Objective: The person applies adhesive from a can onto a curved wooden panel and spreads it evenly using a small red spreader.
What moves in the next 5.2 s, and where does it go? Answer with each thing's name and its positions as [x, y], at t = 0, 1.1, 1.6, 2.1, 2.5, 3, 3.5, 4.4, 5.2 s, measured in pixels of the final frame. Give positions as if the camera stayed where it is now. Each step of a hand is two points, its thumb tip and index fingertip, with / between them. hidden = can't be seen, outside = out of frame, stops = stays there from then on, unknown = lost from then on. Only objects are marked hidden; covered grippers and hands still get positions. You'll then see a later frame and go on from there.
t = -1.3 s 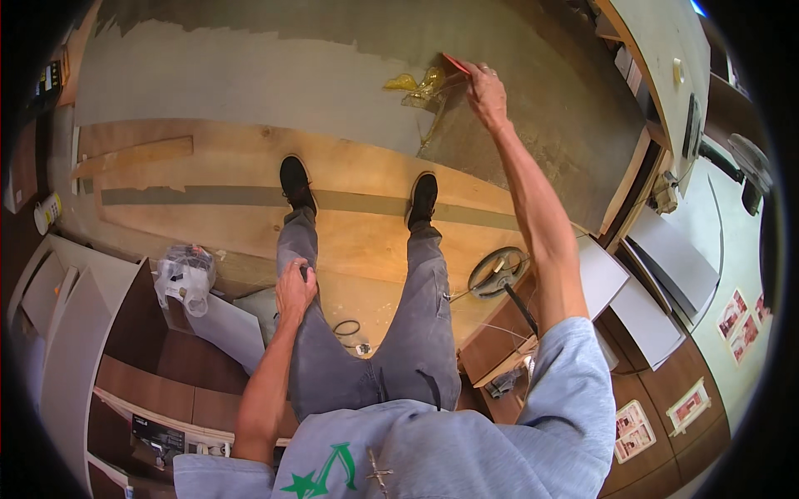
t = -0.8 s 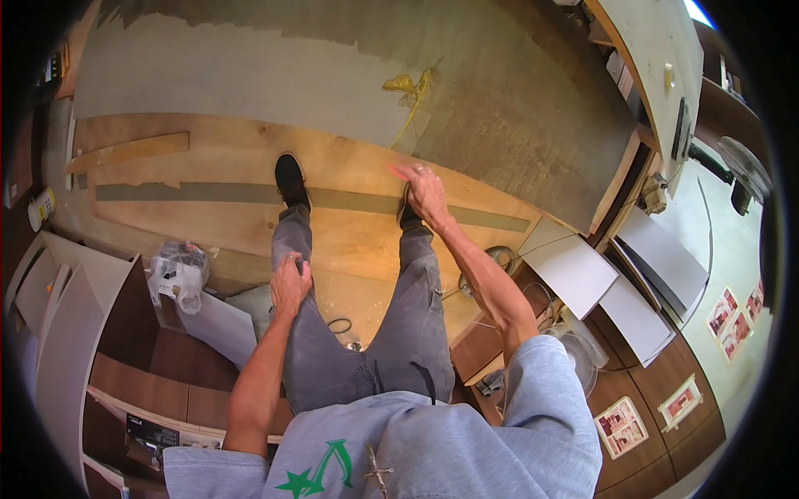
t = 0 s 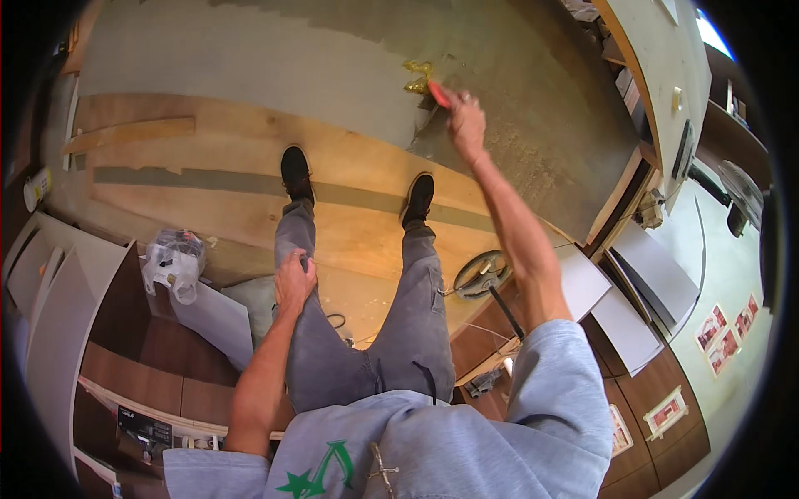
small red spreader: [439, 94] [420, 90] [389, 69] [422, 38] [375, 138] [327, 60] [390, 31] [351, 84] [320, 72]
left hand: [311, 259]/[303, 252] [306, 258]/[299, 250] [303, 257]/[296, 250] [304, 257]/[298, 250] [302, 254]/[295, 247] [306, 254]/[297, 247] [301, 253]/[294, 245] [288, 243]/[284, 237] [288, 240]/[284, 234]
right hand: [455, 116]/[445, 89] [439, 108]/[426, 83] [404, 90]/[389, 67] [432, 56]/[419, 36] [393, 150]/[377, 131] [358, 61]/[338, 47] [410, 43]/[390, 26] [369, 95]/[356, 78] [336, 88]/[325, 69]

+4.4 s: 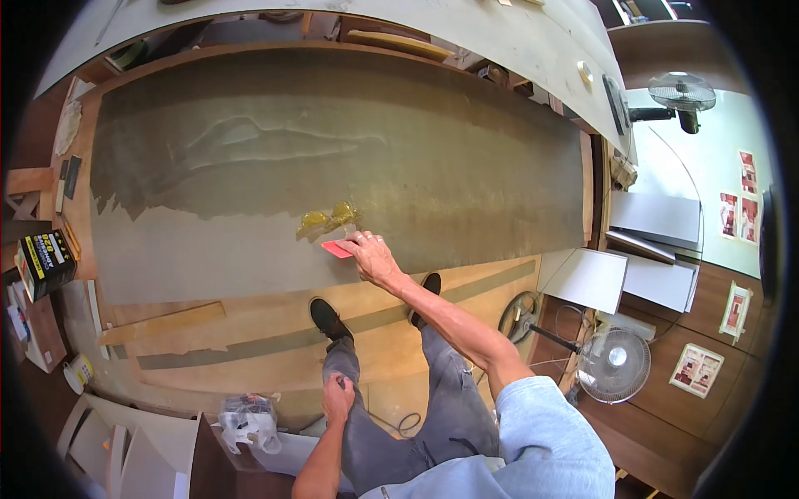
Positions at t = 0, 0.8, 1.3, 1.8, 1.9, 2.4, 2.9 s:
small red spreader: [338, 248] [313, 250] [354, 185] [361, 281] [364, 299] [320, 221] [336, 264]
right hand: [356, 251]/[340, 242] [330, 258]/[315, 247] [368, 193]/[352, 181] [376, 287]/[361, 275] [380, 300]/[364, 290] [343, 214]/[321, 207] [351, 266]/[335, 256]

